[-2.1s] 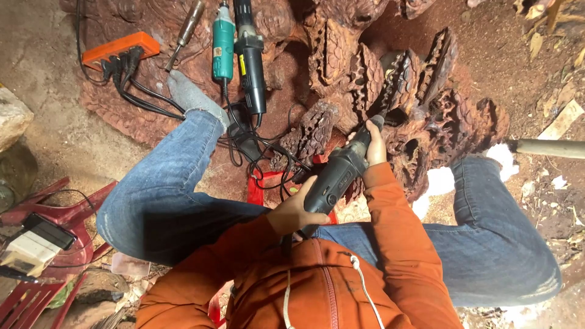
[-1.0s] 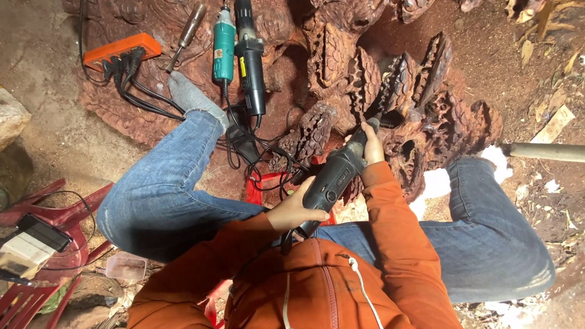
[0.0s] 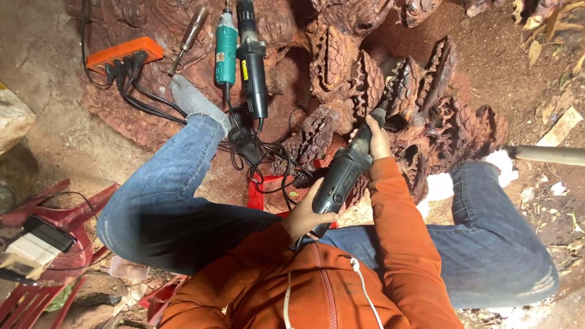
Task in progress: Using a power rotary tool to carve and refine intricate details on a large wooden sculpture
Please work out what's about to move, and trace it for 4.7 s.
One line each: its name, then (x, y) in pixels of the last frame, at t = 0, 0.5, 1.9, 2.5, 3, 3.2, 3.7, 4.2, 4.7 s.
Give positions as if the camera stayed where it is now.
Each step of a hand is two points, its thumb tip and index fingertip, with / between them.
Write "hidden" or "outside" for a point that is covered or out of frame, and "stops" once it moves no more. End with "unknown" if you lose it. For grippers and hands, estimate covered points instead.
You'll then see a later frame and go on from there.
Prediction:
large dark gray rotary grinder: (346, 169) (347, 166) (343, 166) (340, 166) (340, 167) (338, 166) (341, 158) (345, 132) (334, 139)
left hand: (345, 212)/(333, 174) (342, 215)/(330, 174) (341, 218)/(328, 175) (337, 215)/(325, 171) (338, 220)/(325, 175) (338, 217)/(325, 171) (344, 210)/(330, 161) (352, 189)/(337, 130) (337, 192)/(325, 134)
right hand: (370, 116)/(367, 126) (364, 113)/(361, 124) (350, 108)/(353, 121) (350, 111)/(349, 122) (350, 109)/(351, 120) (357, 112)/(356, 121) (364, 100)/(361, 110) (379, 92)/(362, 95) (371, 95)/(357, 99)

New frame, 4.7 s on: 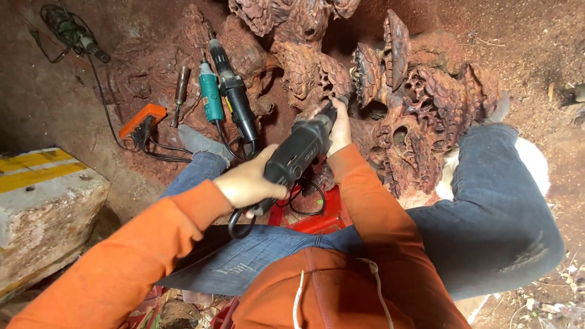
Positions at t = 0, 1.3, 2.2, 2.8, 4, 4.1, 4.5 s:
large dark gray rotary grinder: (301, 151) (318, 167) (329, 166) stops
left hand: (289, 199)/(278, 150) (322, 209)/(307, 182) (332, 208)/(320, 191) (329, 208)/(316, 188) stops
right hand: (333, 99)/(326, 106) (338, 100)/(337, 105) (333, 112)/(339, 118) stops

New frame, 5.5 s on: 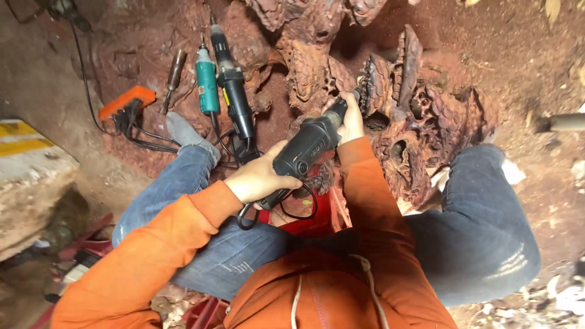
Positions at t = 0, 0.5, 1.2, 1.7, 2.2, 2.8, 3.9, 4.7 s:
large dark gray rotary grinder: (309, 146) (305, 130) (302, 114) (304, 121) (320, 165) (321, 161) (303, 157) (319, 169)
left hand: (310, 185)/(293, 142) (308, 165)/(291, 126) (309, 148)/(287, 110) (302, 152)/(289, 109) (326, 202)/(308, 164) (322, 204)/(307, 164) (294, 193)/(286, 154) (319, 215)/(302, 177)
right hand: (341, 91)/(339, 99) (337, 82)/(336, 90) (345, 71)/(338, 81) (347, 77)/(341, 86) (337, 94)/(341, 105) (342, 100)/(341, 111) (337, 98)/(335, 105) (336, 111)/(337, 120)

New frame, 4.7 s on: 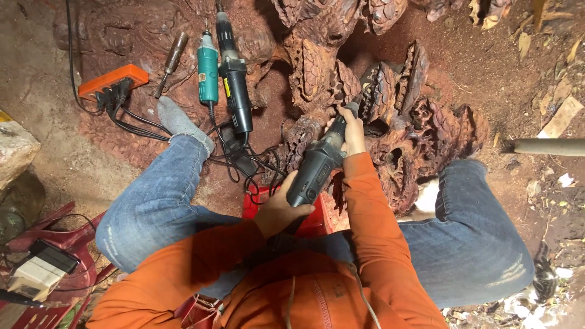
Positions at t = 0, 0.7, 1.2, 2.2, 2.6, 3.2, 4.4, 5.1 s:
large dark gray rotary grinder: (319, 164) (368, 179) (380, 177) (381, 185) (376, 186) (353, 173) (338, 145) (337, 148)
left hand: (323, 210)/(304, 171) (384, 226)/(352, 186) (408, 228)/(363, 195) (400, 241)/(362, 198) (399, 236)/(360, 198) (365, 225)/(335, 186) (344, 190)/(332, 146) (342, 190)/(330, 147)
right hand: (338, 108)/(337, 117) (355, 120)/(357, 126) (362, 118)/(363, 123) (365, 128)/(369, 135) (361, 129)/(367, 136) (354, 112)/(358, 117) (360, 86)/(359, 94) (359, 88)/(357, 96)

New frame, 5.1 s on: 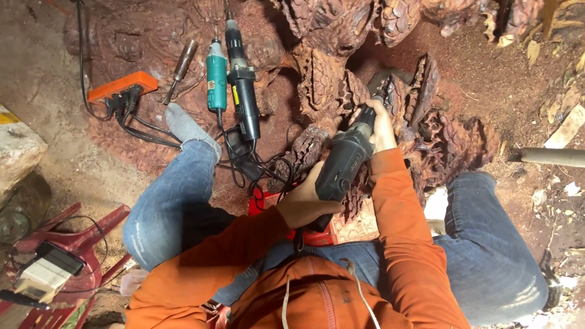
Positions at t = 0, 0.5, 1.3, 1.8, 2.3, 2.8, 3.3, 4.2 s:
large dark gray rotary grinder: (346, 161) (339, 163) (338, 164) (336, 165) (339, 165) (358, 162) (349, 170) (349, 174)
left hand: (354, 210)/(340, 162) (330, 222)/(323, 171) (335, 220)/(323, 171) (333, 219)/(320, 171) (337, 214)/(328, 168) (360, 205)/(354, 171) (349, 229)/(339, 171) (345, 222)/(331, 179)
right hand: (368, 98)/(366, 106) (364, 103)/(366, 110) (361, 104)/(368, 107) (360, 104)/(366, 105) (362, 103)/(364, 108) (375, 97)/(376, 104) (371, 102)/(371, 109) (371, 114)/(373, 120)

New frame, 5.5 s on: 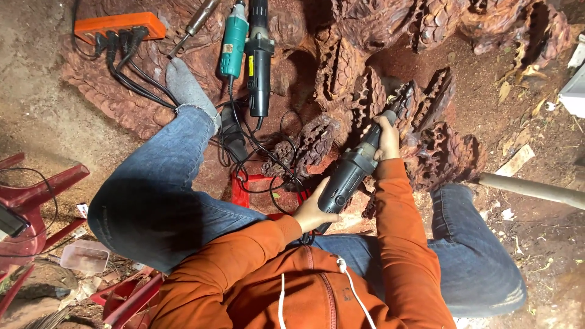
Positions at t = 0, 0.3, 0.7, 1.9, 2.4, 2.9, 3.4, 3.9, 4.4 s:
large dark gray rotary grinder: (353, 171) (353, 172) (353, 172) (349, 173) (346, 173) (345, 172) (322, 180) (320, 174) (327, 176)
left hand: (350, 218)/(338, 176) (350, 219)/(337, 177) (350, 218)/(338, 175) (343, 221)/(332, 178) (341, 221)/(331, 178) (339, 220)/(329, 177) (322, 228)/(313, 178) (315, 219)/(302, 179) (321, 228)/(312, 181)
right hand: (380, 120)/(381, 122) (378, 121)/(380, 122) (380, 121)/(382, 121) (371, 125)/(377, 126) (370, 127)/(371, 132) (369, 126)/(369, 131) (357, 123)/(360, 128) (359, 120)/(358, 125) (380, 123)/(371, 127)

